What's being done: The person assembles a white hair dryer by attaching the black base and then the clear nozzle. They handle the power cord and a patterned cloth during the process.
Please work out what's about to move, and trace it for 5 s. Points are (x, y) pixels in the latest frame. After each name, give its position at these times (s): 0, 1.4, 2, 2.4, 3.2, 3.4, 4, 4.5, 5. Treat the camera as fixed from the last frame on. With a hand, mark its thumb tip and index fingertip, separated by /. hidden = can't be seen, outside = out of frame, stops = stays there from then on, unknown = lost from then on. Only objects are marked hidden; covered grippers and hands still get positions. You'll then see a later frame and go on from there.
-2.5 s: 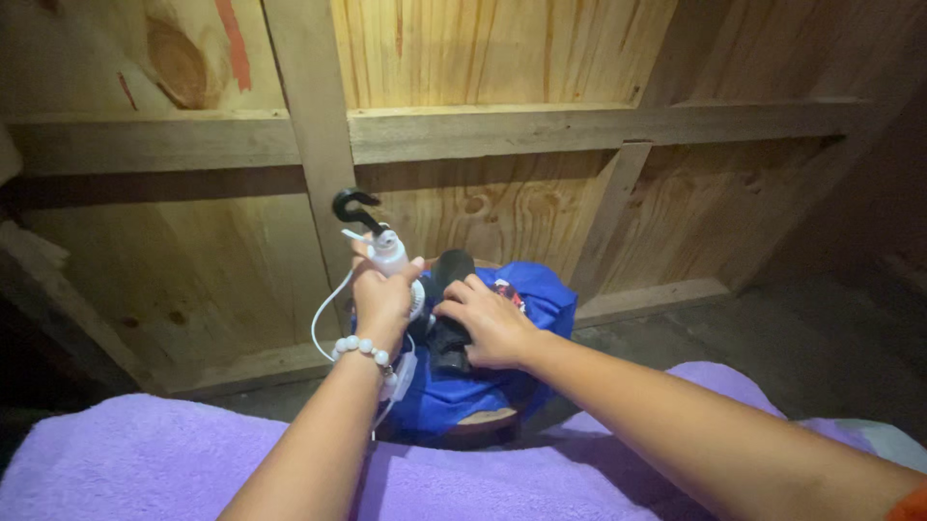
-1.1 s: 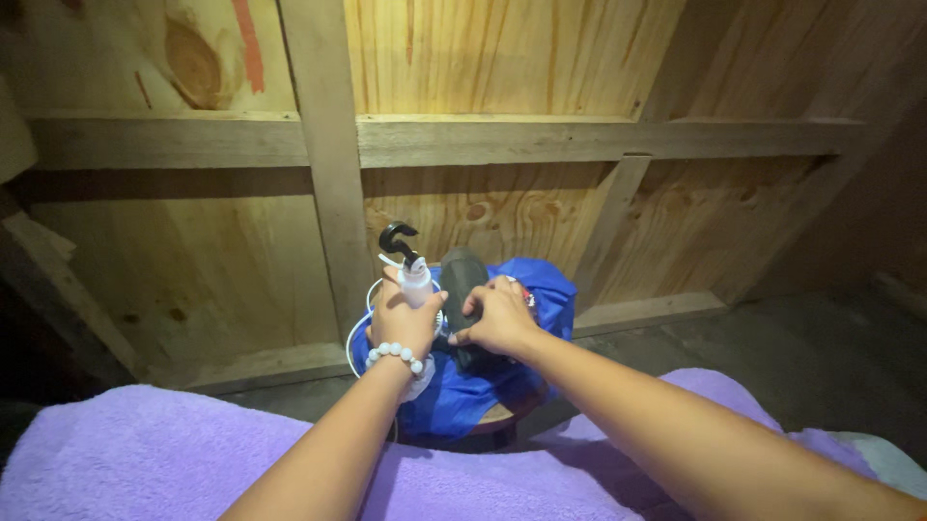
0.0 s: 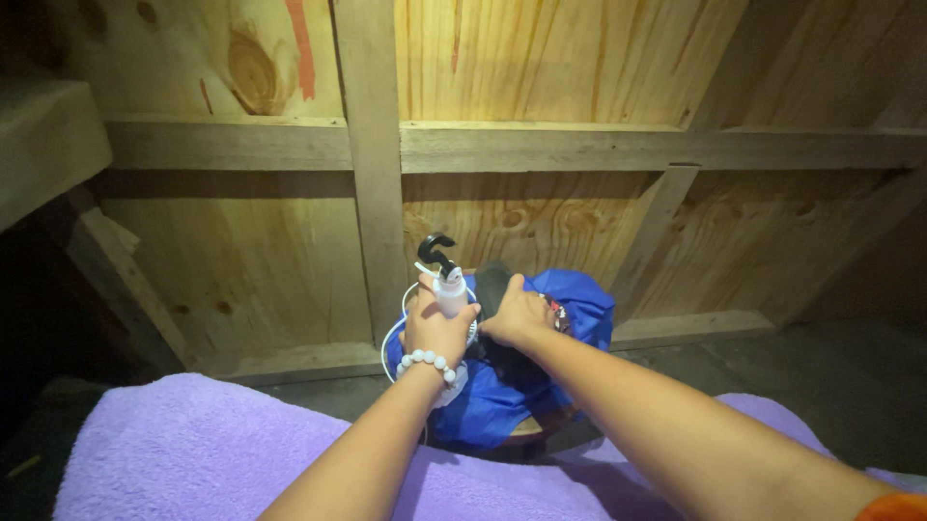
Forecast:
white motor body with black hook, base and cord: (450, 295) (423, 295) (368, 249) (369, 240) (367, 249) (373, 255) (372, 250) (371, 232) (382, 216)
translucent gray plastic blade (nozzle): (494, 301) (531, 298) (499, 248) (495, 214) (521, 213) (521, 208) (516, 189) (523, 199) (544, 202)
left hand: (476, 309)/(439, 284) (450, 304)/(419, 289) (392, 245)/(369, 232) (393, 236)/(372, 220) (356, 210)/(384, 216) (350, 216)/(389, 222) (350, 208)/(389, 216) (402, 196)/(421, 211) (438, 214)/(423, 210)
right hand: (475, 323)/(521, 286) (549, 277)/(538, 282) (506, 228)/(492, 235) (512, 199)/(490, 204) (540, 187)/(492, 209) (572, 180)/(494, 201) (575, 166)/(484, 193) (530, 178)/(492, 169) (562, 181)/(525, 175)

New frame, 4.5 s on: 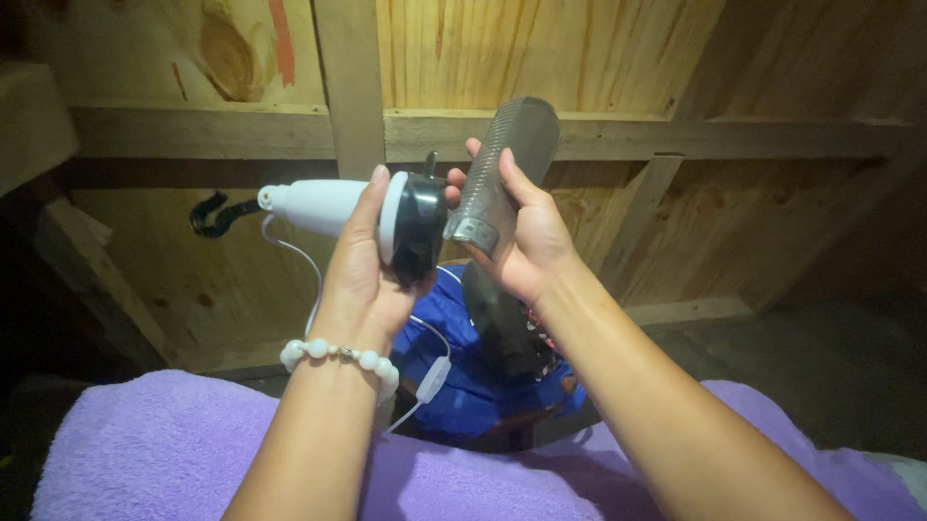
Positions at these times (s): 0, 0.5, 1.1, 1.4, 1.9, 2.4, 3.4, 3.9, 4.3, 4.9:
white motor body with black hook, base and cord: (348, 210) (358, 193) (335, 175) (345, 166) (339, 158) (341, 158) (383, 123) (347, 148) (367, 164) (372, 163)
translucent gray plastic blade (nozzle): (504, 177) (526, 180) (558, 170) (557, 169) (556, 159) (555, 152) (564, 147) (504, 194) (471, 230) (491, 280)
left hand: (378, 172)/(399, 189) (415, 190)/(402, 188) (407, 187)/(355, 187) (415, 185)/(369, 186) (413, 178)/(345, 175) (416, 176)/(350, 167) (449, 165)/(377, 153) (393, 183)/(360, 172) (399, 202)/(370, 184) (339, 168)/(364, 172)
right hand: (509, 155)/(472, 146) (542, 158)/(506, 153) (514, 160)/(529, 139) (513, 160)/(529, 139) (506, 150)/(519, 130) (502, 146)/(511, 126) (520, 132)/(515, 121) (516, 173)/(587, 132) (464, 269)/(455, 203) (443, 234)/(456, 248)

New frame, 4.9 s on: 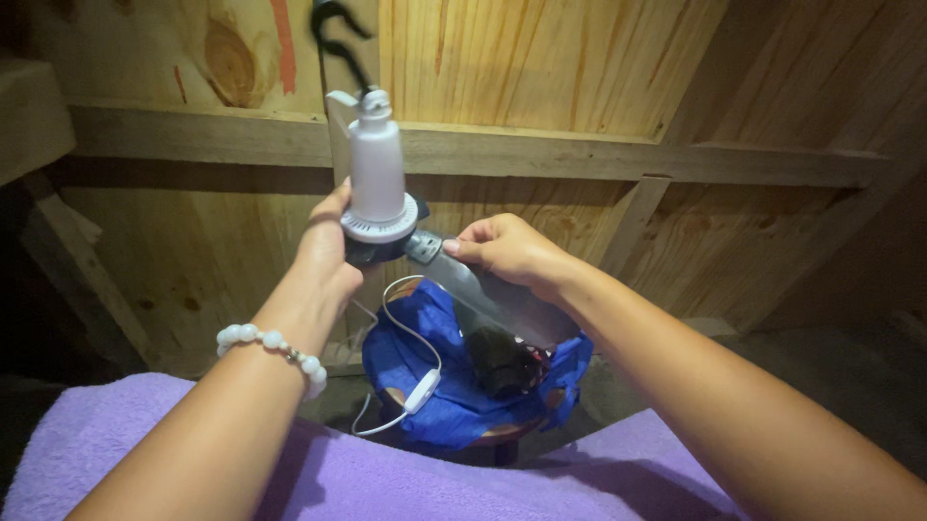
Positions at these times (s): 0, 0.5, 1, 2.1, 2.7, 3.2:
white motor body with black hook, base and cord: (378, 178) (382, 177) (392, 171) (379, 190) (357, 210) (408, 245)
translucent gray plastic blade (nozzle): (490, 294) (488, 301) (491, 309) (503, 279) (497, 223) (543, 166)
left hand: (346, 181)/(370, 186) (362, 178)/(388, 186) (375, 165)/(396, 178) (355, 202)/(366, 202) (336, 242)/(364, 226) (405, 234)/(444, 245)
right hand: (445, 248)/(457, 262) (444, 250)/(447, 261) (446, 249)/(438, 258) (451, 250)/(460, 248) (512, 205)/(531, 199) (532, 151)/(514, 153)

